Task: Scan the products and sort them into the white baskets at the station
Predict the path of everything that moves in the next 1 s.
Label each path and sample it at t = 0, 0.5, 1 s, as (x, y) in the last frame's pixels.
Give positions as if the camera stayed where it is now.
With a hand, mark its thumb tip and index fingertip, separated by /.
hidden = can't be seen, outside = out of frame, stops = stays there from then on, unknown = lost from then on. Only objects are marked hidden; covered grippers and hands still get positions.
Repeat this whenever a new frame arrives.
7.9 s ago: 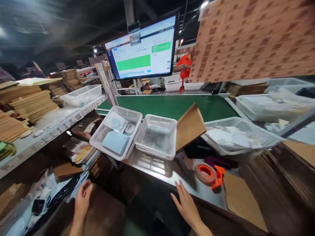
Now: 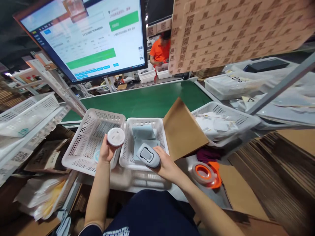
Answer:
gray handheld barcode scanner: (148, 155) (155, 150) hidden
right hand: (147, 165)/(147, 155) (150, 157)/(152, 148) unknown

